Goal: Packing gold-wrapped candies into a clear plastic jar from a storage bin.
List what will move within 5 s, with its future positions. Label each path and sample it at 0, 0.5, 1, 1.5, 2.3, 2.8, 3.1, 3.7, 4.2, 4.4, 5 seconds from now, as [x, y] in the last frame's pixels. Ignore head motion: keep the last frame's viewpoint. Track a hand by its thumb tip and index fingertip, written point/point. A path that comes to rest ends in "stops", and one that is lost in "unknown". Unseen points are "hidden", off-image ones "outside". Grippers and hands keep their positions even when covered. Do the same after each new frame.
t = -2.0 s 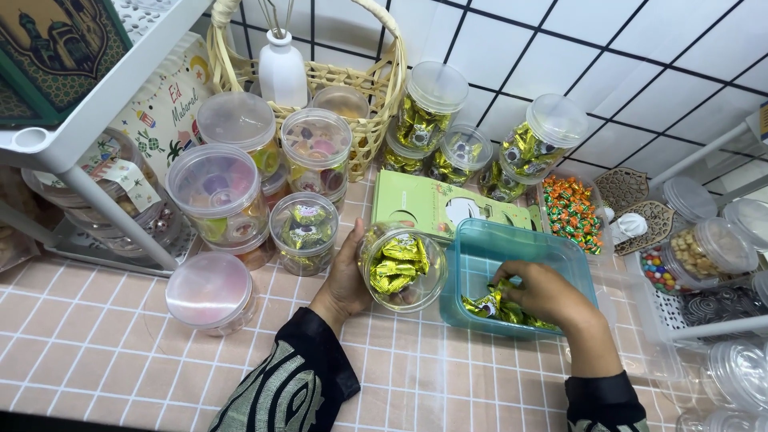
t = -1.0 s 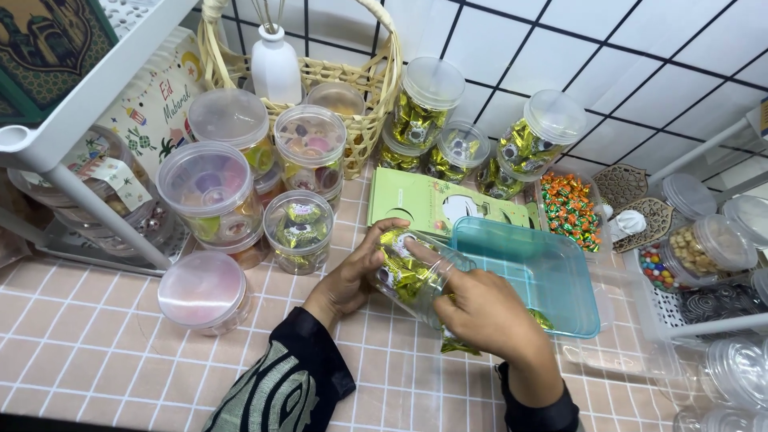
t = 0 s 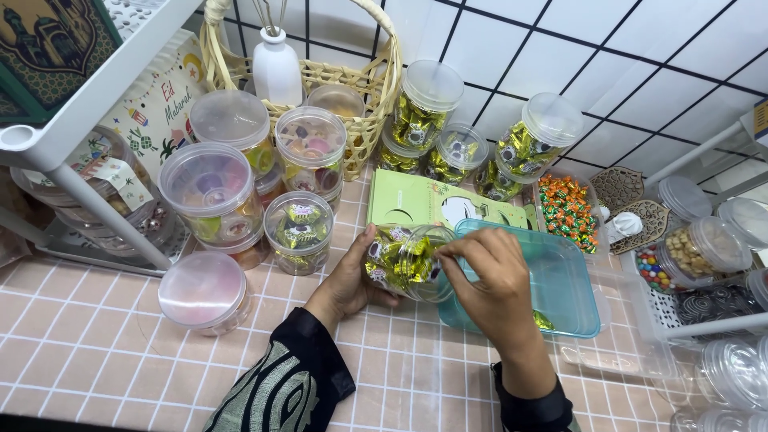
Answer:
clear plastic candy jar: [409, 262] [407, 255] [404, 249] [418, 248] [410, 264] [406, 262] [409, 265] [413, 263] [410, 261] [411, 256] [408, 247]
gold-wrapped candy: hidden [476, 303] [467, 306] [482, 256] [435, 254] [426, 250] [424, 245] [433, 250] [432, 247] [423, 239] hidden
left hand: [370, 220]/[407, 246] [363, 218]/[401, 237] [354, 214]/[396, 232] [385, 258]/[391, 210] [371, 247]/[397, 240] [368, 248]/[396, 240] [375, 252]/[397, 239] [378, 249]/[405, 239] [380, 248]/[405, 239] [365, 230]/[404, 242] [358, 227]/[400, 245]
right hand: [440, 254]/[439, 253] [484, 251]/[463, 247] [463, 301]/[459, 278] [477, 267]/[475, 247] [448, 271]/[453, 270] [424, 265]/[439, 270] [437, 270]/[428, 253] [436, 274]/[436, 268] [435, 265]/[431, 260] [492, 248]/[479, 241] [485, 317]/[475, 298]

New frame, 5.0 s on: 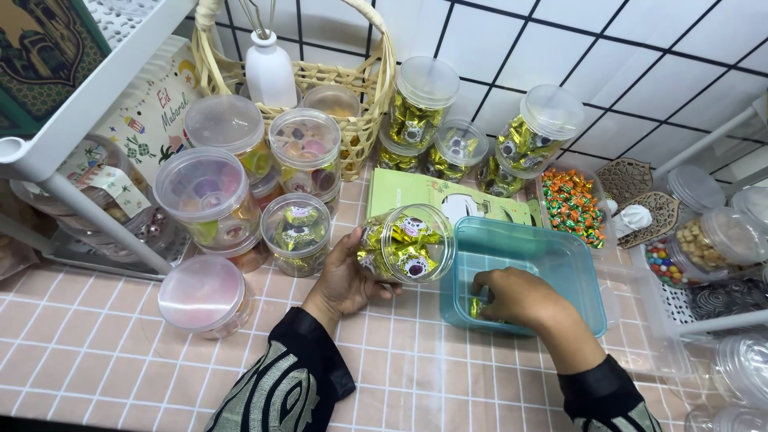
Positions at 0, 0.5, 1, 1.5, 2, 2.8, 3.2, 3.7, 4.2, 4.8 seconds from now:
clear plastic candy jar: [406, 246] [409, 249] [416, 258] [416, 257] [416, 260] [422, 271] [420, 263] [416, 259] [406, 245] [414, 267]
gold-wrapped candy: [478, 307] [542, 217] [449, 247] [432, 256] [433, 262] hidden hidden hidden hidden hidden
left hand: [355, 227]/[398, 244] [362, 240]/[390, 223] [379, 292]/[400, 226] [385, 295]/[399, 228] [385, 293]/[402, 231] [387, 298]/[412, 237] [380, 285]/[408, 234] [392, 283]/[402, 230] [368, 234]/[410, 237] [383, 241]/[416, 252]
right hand: [486, 315]/[476, 296] [543, 232]/[558, 207] [451, 270]/[472, 237] [441, 282]/[428, 262] [437, 279]/[432, 263] [445, 262]/[438, 239] [444, 262]/[454, 253] [444, 258]/[436, 246] [557, 225]/[552, 211] [425, 290]/[441, 268]

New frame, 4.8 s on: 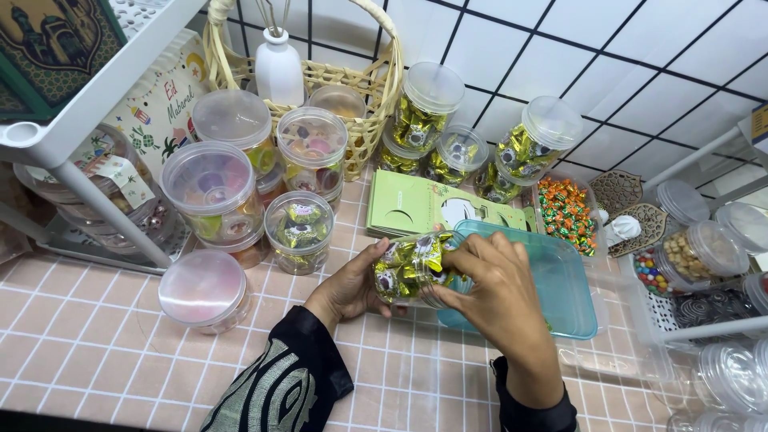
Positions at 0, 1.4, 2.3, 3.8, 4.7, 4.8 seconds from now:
clear plastic candy jar: [416, 269] [412, 256] [419, 257] [415, 254] [456, 260] [449, 260]
translucent round jar lid: hidden hidden [571, 266] [451, 256] [498, 243] [479, 243]
left hand: [387, 242]/[418, 254] [375, 232]/[413, 248] [385, 251]/[403, 233] [391, 265]/[400, 218] [387, 243]/[405, 225] [393, 255]/[410, 216]
right hand: [428, 292]/[445, 271] [628, 237]/[634, 225] [566, 293]/[591, 229] [430, 293]/[435, 224] [478, 273]/[503, 195] [456, 277]/[486, 201]

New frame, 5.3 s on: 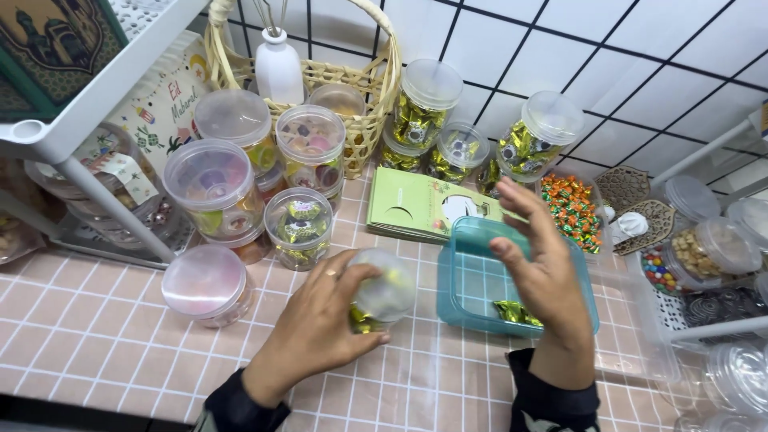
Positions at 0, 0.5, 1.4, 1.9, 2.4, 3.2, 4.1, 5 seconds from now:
clear plastic candy jar: [373, 296] [316, 309] [277, 302] stops
clear plastic candy jar: [300, 233] [300, 233] [316, 219] [483, 298] [447, 229] [410, 260] [416, 261] [417, 256]
translucent round jar lid: [383, 283] [311, 300] [272, 293] stops
translucent round jar lid: [298, 216] [298, 216] [401, 235] [472, 247] [475, 199] [431, 264] [438, 262] [659, 261]
left hand: [387, 341]/[375, 274] [344, 325]/[349, 271] [338, 247]/[327, 186] [473, 300]/[444, 173] [398, 254]/[407, 209] [380, 226]/[404, 220] [391, 227]/[414, 228] [383, 225]/[416, 242]
right hand: [495, 238]/[499, 185] [505, 244]/[503, 197] [542, 251]/[554, 205] [474, 305]/[487, 207] [480, 217]/[489, 179] [422, 302]/[401, 246] [400, 290]/[423, 225] [640, 246]/[660, 230]

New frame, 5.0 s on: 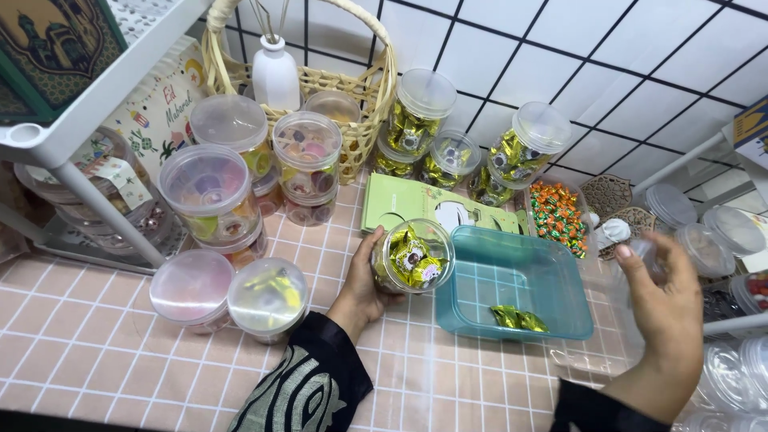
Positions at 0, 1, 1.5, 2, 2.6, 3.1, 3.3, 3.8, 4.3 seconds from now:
gold-wrapped candy: [530, 322] [519, 318] [515, 286] [468, 260] [418, 278] [424, 282] [425, 280] [426, 270] [424, 270]
left hand: [379, 228]/[410, 245] [380, 221]/[407, 231] [382, 222]/[410, 233] [383, 228]/[413, 225] [380, 228]/[410, 226] [389, 233]/[417, 230] [391, 231]/[419, 230] [392, 222]/[417, 237] [389, 222]/[414, 241]
right hand: [624, 250]/[642, 235] [510, 315]/[503, 301] [519, 292]/[510, 281] [486, 287]/[489, 269] [417, 294]/[411, 284] [440, 266]/[437, 264] [435, 269]/[432, 264] [434, 248]/[437, 250] [426, 256]/[423, 250]

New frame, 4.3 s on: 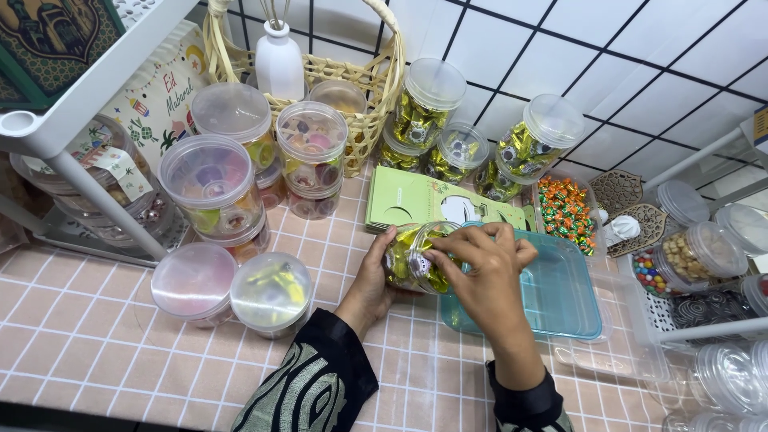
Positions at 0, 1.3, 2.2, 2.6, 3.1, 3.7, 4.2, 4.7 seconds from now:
clear plastic candy jar: [422, 258] [424, 244] [419, 273] [428, 278] [424, 272] [423, 262] stops
translucent round jar lid: hidden [631, 289] [515, 273] [511, 287] hidden hidden hidden hidden
gold-wrapped candy: hidden hidden [430, 262] [437, 265] [436, 261] [464, 236] [427, 248] [435, 257]
left hand: [395, 216]/[420, 235] [383, 227]/[408, 219] [383, 234]/[429, 224] [393, 241]/[430, 233] [395, 239]/[426, 229] [387, 233]/[417, 223] [396, 238]/[420, 222] [387, 235]/[415, 222]
right hand: [433, 251]/[430, 244] [608, 301]/[645, 278] [500, 284]/[513, 242] [498, 280]/[498, 261] [445, 268]/[447, 256] [482, 250]/[495, 238] [437, 261]/[430, 254] [444, 270]/[439, 247]

